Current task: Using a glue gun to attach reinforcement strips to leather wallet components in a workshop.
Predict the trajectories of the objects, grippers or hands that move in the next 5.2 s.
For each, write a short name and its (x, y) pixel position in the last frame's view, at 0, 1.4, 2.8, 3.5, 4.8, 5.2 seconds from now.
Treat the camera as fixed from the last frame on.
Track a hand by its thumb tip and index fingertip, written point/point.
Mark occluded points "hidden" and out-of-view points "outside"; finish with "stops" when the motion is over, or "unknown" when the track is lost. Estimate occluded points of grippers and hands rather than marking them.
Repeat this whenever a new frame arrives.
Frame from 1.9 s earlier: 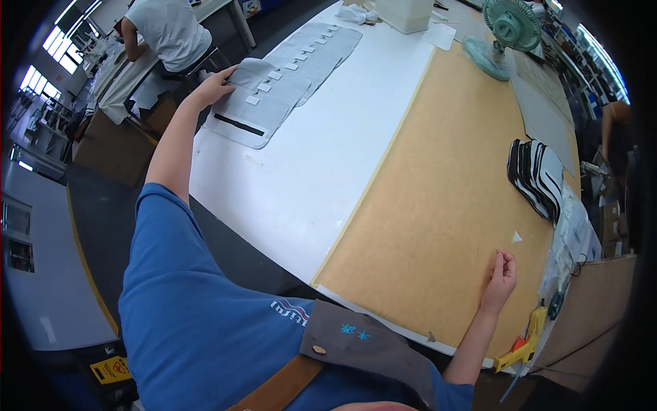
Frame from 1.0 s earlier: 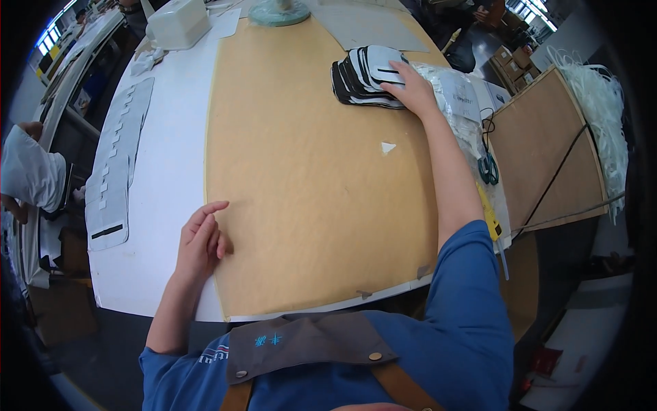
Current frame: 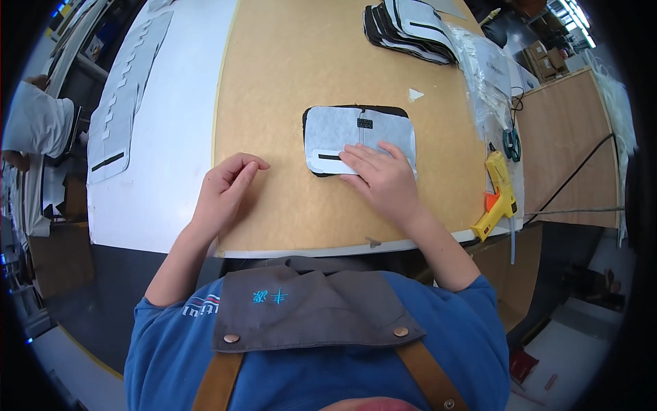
grey-lined wallet panel with zipper slot: (382, 110) (476, 167) (362, 207) (364, 192) stops
grey-lined wallet panel with zipper slot: (421, 21) (421, 21) (421, 21) (421, 21) outside (339, 224)
left hand: (255, 165)/(265, 170) (281, 214)/(320, 203) (306, 194)/(308, 187) (299, 188)/(305, 179) (287, 174)/(291, 156) (274, 169)/(313, 198)
right hand: (349, 173)/(347, 156) (494, 172)/(485, 166) (385, 171)/(391, 167) (380, 167)/(390, 161) (512, 2)/(513, 3) (381, 238)/(371, 219)

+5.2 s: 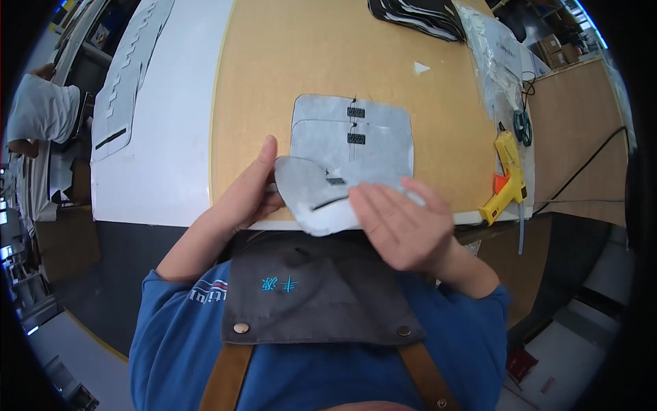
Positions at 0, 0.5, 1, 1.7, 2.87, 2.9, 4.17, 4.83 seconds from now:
grey-lined wallet panel with zipper slot: (352, 111) (352, 111) (352, 111) (351, 114) (354, 93) stops
grey-lined wallet panel with zipper slot: (354, 152) (354, 152) (354, 152) (350, 139) (353, 117) stops
grey-lined wallet panel with zipper slot: (334, 195) (345, 218) (348, 191) (348, 192) (349, 167) stops
left hand: (269, 140)/(310, 171) (308, 191)/(312, 178) (300, 159)/(298, 126) (303, 109)/(293, 93) (303, 126)/(307, 89) (305, 127)/(311, 91) (238, 135)/(246, 121) (246, 137)/(254, 130)
right hand: (376, 210)/(365, 189) (393, 192)/(397, 178) (393, 167)/(405, 170) (386, 122)/(407, 103) (382, 134)/(408, 91) (375, 138)/(402, 92) (509, 116)/(512, 111) (509, 94)/(509, 85)

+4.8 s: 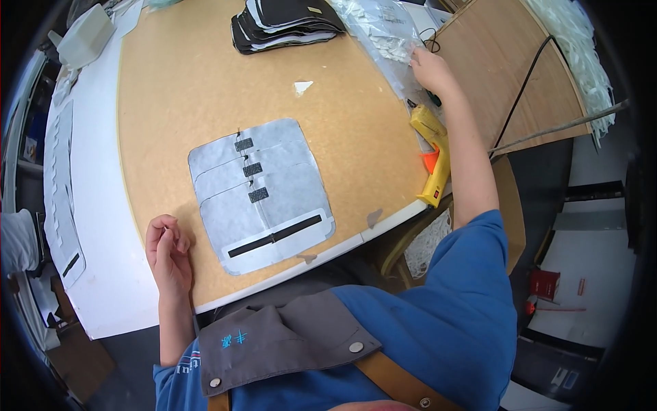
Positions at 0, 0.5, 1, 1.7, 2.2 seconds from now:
small white reinforcement strips: hidden hidden hidden (423, 61) (292, 202)
left hand: (168, 230)/(171, 220) (171, 230)/(175, 223) (172, 234)/(176, 227) (176, 232)/(179, 225) (194, 222)/(240, 219)
right hand: (410, 62)/(408, 52) (398, 60)/(400, 48) (393, 59)/(394, 47) (417, 59)/(416, 52) (296, 184)/(279, 161)

